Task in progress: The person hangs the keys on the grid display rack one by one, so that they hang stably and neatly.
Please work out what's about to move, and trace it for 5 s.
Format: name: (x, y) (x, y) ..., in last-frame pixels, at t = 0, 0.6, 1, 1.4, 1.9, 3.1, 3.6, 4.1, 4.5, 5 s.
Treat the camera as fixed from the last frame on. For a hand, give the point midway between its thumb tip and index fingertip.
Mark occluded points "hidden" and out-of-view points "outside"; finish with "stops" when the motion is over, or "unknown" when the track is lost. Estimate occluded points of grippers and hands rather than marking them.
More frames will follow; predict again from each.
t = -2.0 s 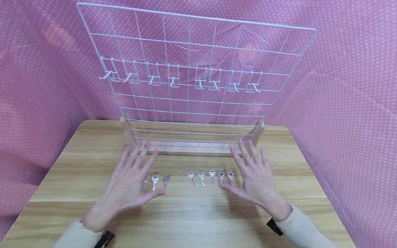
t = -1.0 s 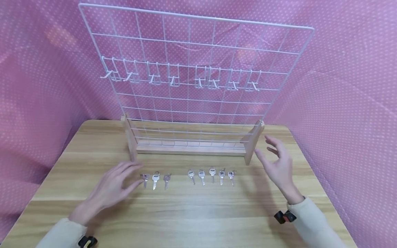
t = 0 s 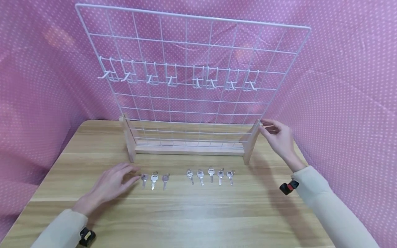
silver key: (145, 179) (145, 179) (144, 181) (143, 181) (133, 152) (102, 84) (106, 89) (110, 89) stops
left hand: (136, 174) (139, 174) (140, 176) (139, 174) (127, 147) (94, 77) (94, 81) (116, 126) (140, 157) (149, 170)

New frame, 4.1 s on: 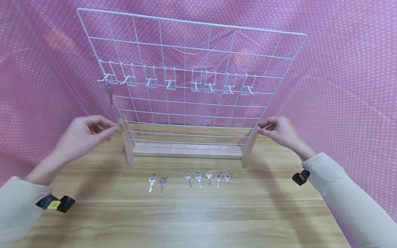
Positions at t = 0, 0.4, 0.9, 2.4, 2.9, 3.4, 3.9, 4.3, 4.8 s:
silver key: (151, 182) (151, 182) (151, 182) (151, 176) (147, 160) (136, 132) (125, 101) (123, 93) (127, 93)
left hand: (115, 128) (138, 159) (147, 173) (148, 174) (142, 156) (129, 125) (117, 95) (114, 85) (113, 87)

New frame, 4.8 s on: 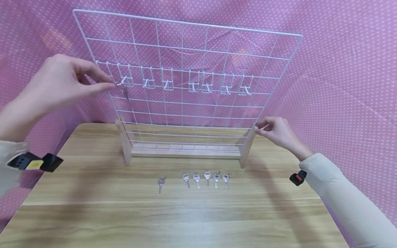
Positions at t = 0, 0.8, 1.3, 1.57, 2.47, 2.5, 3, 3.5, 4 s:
silver key: (161, 184) (161, 184) (161, 184) (161, 184) (163, 170) (163, 169) (157, 148) (147, 120) (142, 102)
left hand: (110, 88) (143, 152) (153, 170) (158, 177) (159, 167) (159, 166) (151, 140) (140, 112) (135, 93)

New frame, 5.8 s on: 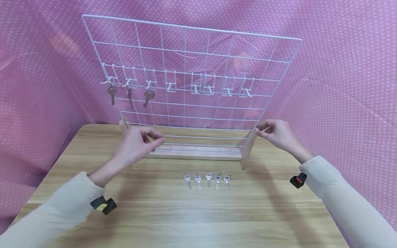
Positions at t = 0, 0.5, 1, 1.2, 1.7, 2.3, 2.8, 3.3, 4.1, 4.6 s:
silver key: (188, 180) (188, 180) (188, 180) (188, 180) (188, 181) (186, 176) (177, 156) (170, 135) (167, 100) (168, 101)
left hand: (162, 140) (173, 173) (181, 177) (183, 176) (185, 176) (182, 170) (174, 152) (166, 126) (160, 90) (161, 89)

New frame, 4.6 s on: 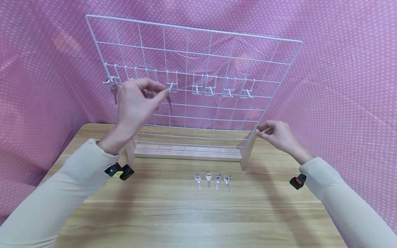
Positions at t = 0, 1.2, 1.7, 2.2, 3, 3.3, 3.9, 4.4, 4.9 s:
silver key: (227, 181) (227, 181) (227, 181) (227, 181) (227, 181) (227, 181) (227, 182) (229, 177) (222, 154)
left hand: (163, 89) (117, 121) stops
right hand: (254, 132) (254, 132) (254, 131) (256, 133) (237, 171) (232, 176) (229, 178) (231, 173) (224, 150)

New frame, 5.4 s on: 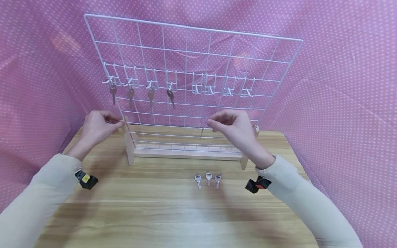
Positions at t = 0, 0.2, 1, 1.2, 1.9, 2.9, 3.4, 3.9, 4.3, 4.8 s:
silver key: (203, 130) (197, 121) (195, 109) (195, 103) stops
silver key: (218, 180) (218, 180) (218, 180) (218, 180) (218, 180) (218, 180) (218, 180) (220, 173) (223, 160) (218, 134)
right hand: (206, 122) (201, 113) (198, 99) (197, 97) (200, 119) (218, 171) (218, 175) (220, 170) (223, 157) (222, 127)

